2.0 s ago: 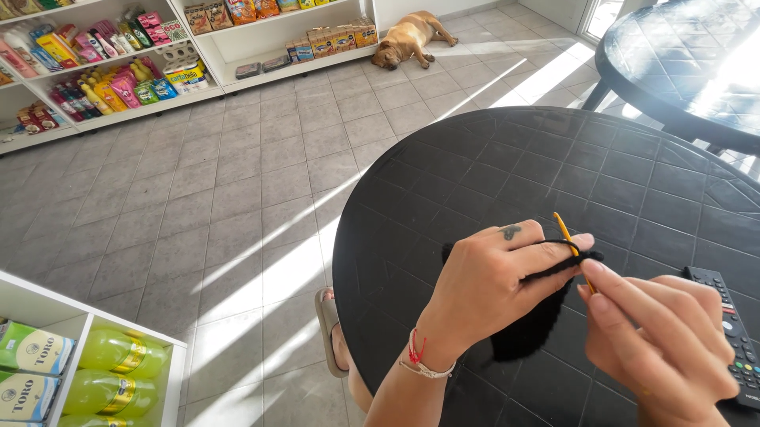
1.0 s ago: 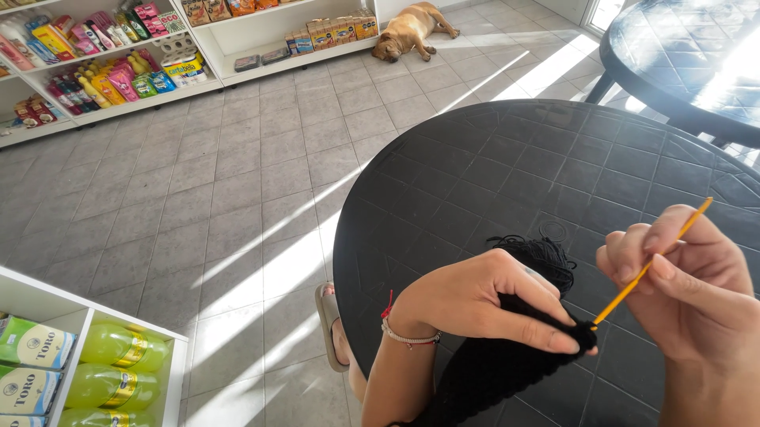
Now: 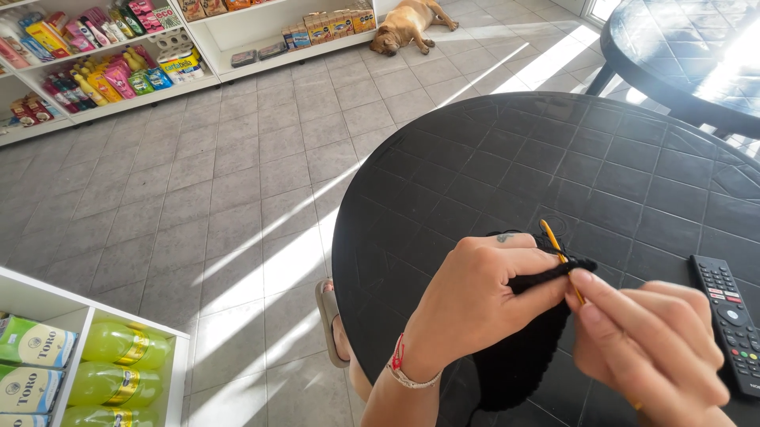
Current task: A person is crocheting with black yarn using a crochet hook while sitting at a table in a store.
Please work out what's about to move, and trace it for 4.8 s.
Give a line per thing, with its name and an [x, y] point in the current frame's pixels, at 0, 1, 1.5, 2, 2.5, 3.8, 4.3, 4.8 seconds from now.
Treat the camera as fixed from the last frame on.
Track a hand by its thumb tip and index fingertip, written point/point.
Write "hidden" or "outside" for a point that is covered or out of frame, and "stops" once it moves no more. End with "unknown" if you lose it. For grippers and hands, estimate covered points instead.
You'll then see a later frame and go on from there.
orange crochet hook: [575, 285] [625, 304] [653, 297] [674, 276] [663, 287] [682, 275] [605, 288] [666, 290]
black crocheted fabric piece: [522, 338] [541, 320] [551, 353] [521, 385] [523, 360] [554, 339] [560, 305] [565, 366]
left hand: [572, 277]/[560, 288] [583, 273]/[588, 244] [598, 317]/[622, 276] [581, 379]/[537, 370] [586, 327]/[571, 329] [582, 286]/[590, 268] [587, 260]/[588, 239] [598, 337]/[591, 329]
right hand: [578, 293]/[588, 307] [658, 337]/[687, 342] [680, 312]/[699, 298] [677, 280]/[674, 270] [694, 291]/[694, 275] [732, 278]/[732, 262] [613, 302]/[632, 310] [701, 292]/[705, 273]

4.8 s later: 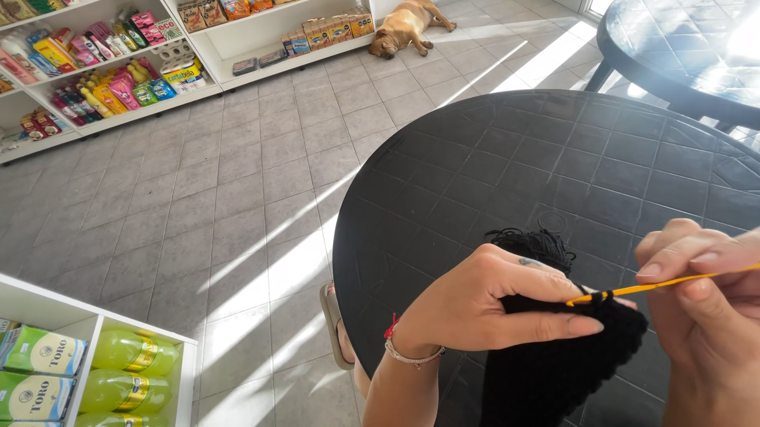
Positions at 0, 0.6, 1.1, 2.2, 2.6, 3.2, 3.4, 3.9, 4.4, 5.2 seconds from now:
orange crochet hook: [659, 285] [654, 255] [650, 260] [652, 255] [651, 255] [644, 300] [666, 304] [665, 276] [625, 252] [627, 246]
black crocheted fabric piece: [556, 362] [534, 376] [533, 348] [563, 324] [557, 313] [577, 351] [571, 361] [538, 385] [558, 334] [591, 322]
left hand: [587, 332]/[581, 324] [565, 356]/[576, 356] [574, 310]/[572, 308] [573, 270]/[570, 276] [576, 264]/[588, 239] [605, 310]/[633, 270] [590, 332]/[602, 316] [565, 365]/[558, 367] [583, 283]/[579, 269] [569, 295]/[573, 285]
right hand: [693, 286]/[696, 266] [657, 256]/[654, 246] [657, 260]/[665, 252] [698, 265]/[706, 254] [682, 264]/[692, 255] [692, 322]/[707, 315] [722, 314]/[723, 294] [671, 277]/[671, 267] [623, 257]/[632, 253] [620, 256]/[633, 249]

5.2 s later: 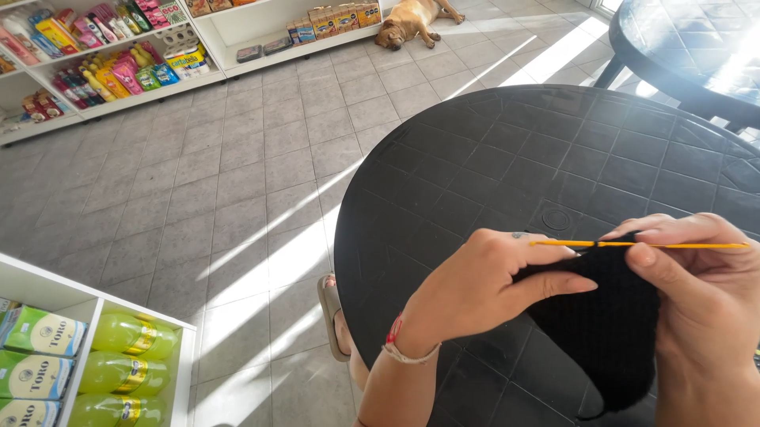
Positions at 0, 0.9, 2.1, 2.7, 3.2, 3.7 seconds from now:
orange crochet hook: [639, 244] [673, 299] [650, 314] [675, 305] [699, 272] [649, 249]
black crocheted fabric piece: [600, 320] [572, 342] [630, 273] [646, 354] [570, 384] [566, 355]
ball of black yarn: [561, 240] [561, 240] [575, 224] [563, 219] stops
left hand: [580, 292]/[583, 283] [579, 291]/[587, 270] [575, 237]/[588, 239] [621, 318]/[642, 285] [576, 365]/[589, 355] [588, 317]/[573, 315]
right hand: [631, 254]/[646, 247] [730, 323]/[727, 301] [731, 357]/[694, 364] [725, 322]/[735, 311] [703, 277]/[704, 267] [651, 251]/[656, 247]

